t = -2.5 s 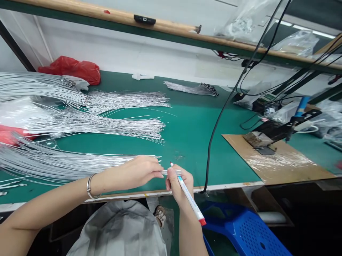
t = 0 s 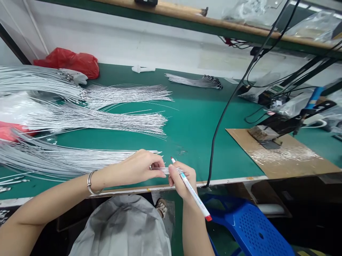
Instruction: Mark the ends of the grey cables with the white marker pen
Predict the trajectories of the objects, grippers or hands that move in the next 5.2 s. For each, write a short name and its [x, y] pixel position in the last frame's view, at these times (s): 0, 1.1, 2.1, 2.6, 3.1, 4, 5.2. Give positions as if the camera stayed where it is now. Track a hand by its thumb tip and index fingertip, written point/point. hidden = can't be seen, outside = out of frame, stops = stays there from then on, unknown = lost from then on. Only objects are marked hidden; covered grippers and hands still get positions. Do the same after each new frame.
white marker pen with red end: [191, 190] [190, 192] [179, 198] [187, 195] [190, 193] [184, 196] [187, 187]
small bunch of grey cables: [163, 170] [165, 171] [166, 161] [165, 170] [165, 165] [166, 163] [163, 171]
left hand: [168, 174]/[163, 177] [167, 174]/[161, 174] [169, 164]/[166, 173] [168, 177]/[162, 185] [165, 169]/[158, 178] [166, 166]/[163, 173] [164, 172]/[160, 183]
right hand: [169, 166]/[172, 184] [168, 170]/[169, 183] [171, 169]/[174, 154] [166, 169]/[169, 181] [175, 166]/[169, 162] [168, 167]/[167, 178] [166, 166]/[167, 179]

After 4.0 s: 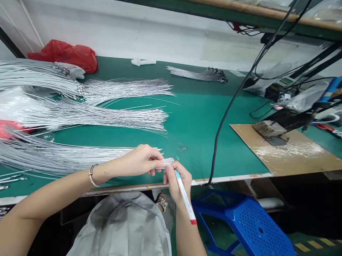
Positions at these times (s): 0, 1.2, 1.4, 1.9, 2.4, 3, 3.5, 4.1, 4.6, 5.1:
white marker pen with red end: [185, 196] [188, 188] [183, 189] [183, 206] [181, 207] [189, 193] [190, 210] [189, 201] [193, 189] [189, 192]
small bunch of grey cables: [166, 162] [163, 170] [162, 165] [164, 163] [165, 164] [163, 173] [164, 167] [166, 168] [160, 176] [160, 176]
left hand: [167, 165]/[163, 173] [164, 172]/[159, 184] [165, 170]/[160, 179] [167, 167]/[160, 179] [167, 169]/[163, 178] [161, 178]/[157, 188] [168, 171]/[159, 183] [167, 173]/[161, 183] [161, 179]/[155, 185] [161, 179]/[154, 185]
right hand: [168, 166]/[167, 177] [166, 165]/[167, 178] [166, 163]/[165, 174] [169, 171]/[170, 155] [170, 173]/[173, 158] [165, 169]/[169, 185] [172, 174]/[166, 160] [184, 179]/[182, 159] [172, 172]/[173, 183] [170, 174]/[171, 184]

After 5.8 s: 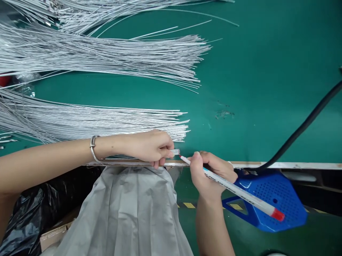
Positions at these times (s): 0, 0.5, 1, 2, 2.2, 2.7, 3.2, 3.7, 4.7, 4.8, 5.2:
white marker pen with red end: [231, 188] [246, 210] [163, 232] [291, 168] [253, 79] [294, 179] [279, 186] [275, 193] [284, 219] [256, 213] [281, 233]
small bunch of grey cables: [175, 152] [206, 163] [254, 207] [119, 83] [80, 26] [76, 45] hidden hidden hidden hidden hidden
small bunch of grey cables: hidden hidden hidden hidden hidden hidden [134, 117] [134, 109] [176, 136] [178, 136] [182, 137]
left hand: [175, 156]/[164, 164] [202, 174]/[190, 190] unknown
right hand: [193, 153]/[191, 170] [209, 164]/[201, 161] [183, 156]/[178, 153] unknown

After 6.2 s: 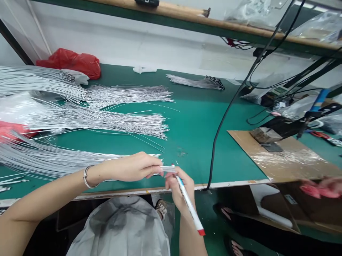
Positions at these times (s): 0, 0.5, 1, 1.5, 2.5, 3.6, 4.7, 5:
small bunch of grey cables: [165, 169] [165, 174] [165, 175] [167, 171] [169, 164] [167, 172] stops
left hand: [163, 170]/[155, 181] [165, 174]/[162, 181] [167, 175]/[160, 185] [160, 175]/[160, 178] [167, 166]/[157, 176] [167, 175]/[156, 179] [167, 174]/[159, 182] [168, 175]/[164, 184]
right hand: [170, 174]/[166, 176] [170, 170]/[169, 186] [168, 174]/[167, 188] [171, 167]/[168, 181] [179, 171]/[181, 156] [170, 168]/[170, 180] [169, 169]/[170, 181] [168, 171]/[169, 184]

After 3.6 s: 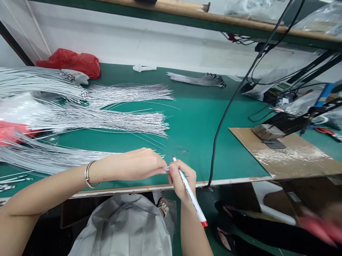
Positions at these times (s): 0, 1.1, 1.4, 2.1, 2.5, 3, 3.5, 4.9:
white marker pen with red end: [190, 193] [190, 192] [190, 194] [192, 197] [193, 195] [194, 197] [186, 214] [197, 206]
left hand: [166, 172]/[156, 176] [167, 171]/[159, 179] [167, 172]/[164, 181] [168, 179]/[162, 186] [168, 176]/[163, 185] [167, 175]/[159, 186] [173, 171]/[163, 180] [173, 174]/[164, 184]
right hand: [170, 165]/[170, 178] [168, 166]/[170, 178] [168, 168]/[169, 181] [167, 174]/[169, 183] [169, 171]/[169, 182] [169, 170]/[171, 185] [176, 177]/[180, 160] [177, 176]/[174, 168]

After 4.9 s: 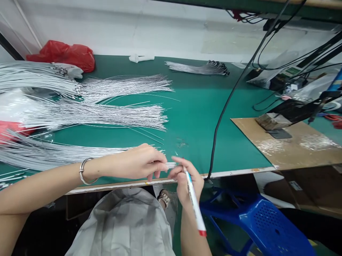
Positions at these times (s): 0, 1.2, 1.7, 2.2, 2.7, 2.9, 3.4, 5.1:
white marker pen with red end: [194, 200] [184, 209] [201, 187] [196, 187] [197, 188] [197, 189] [197, 189] [233, 174]
small bunch of grey cables: [169, 165] [168, 162] [165, 173] [165, 172] [165, 173] [165, 172] [165, 173] [128, 154]
left hand: [169, 169]/[159, 179] [172, 168]/[164, 176] [163, 176]/[158, 182] [164, 176]/[159, 182] [164, 175]/[159, 182] [164, 176]/[158, 182] [165, 177]/[158, 182] [80, 154]/[85, 157]
right hand: [173, 170]/[170, 162] [174, 176]/[177, 158] [182, 169]/[179, 176] [175, 170]/[175, 180] [175, 170]/[175, 182] [175, 171]/[176, 183] [174, 172]/[176, 184] [212, 155]/[214, 171]

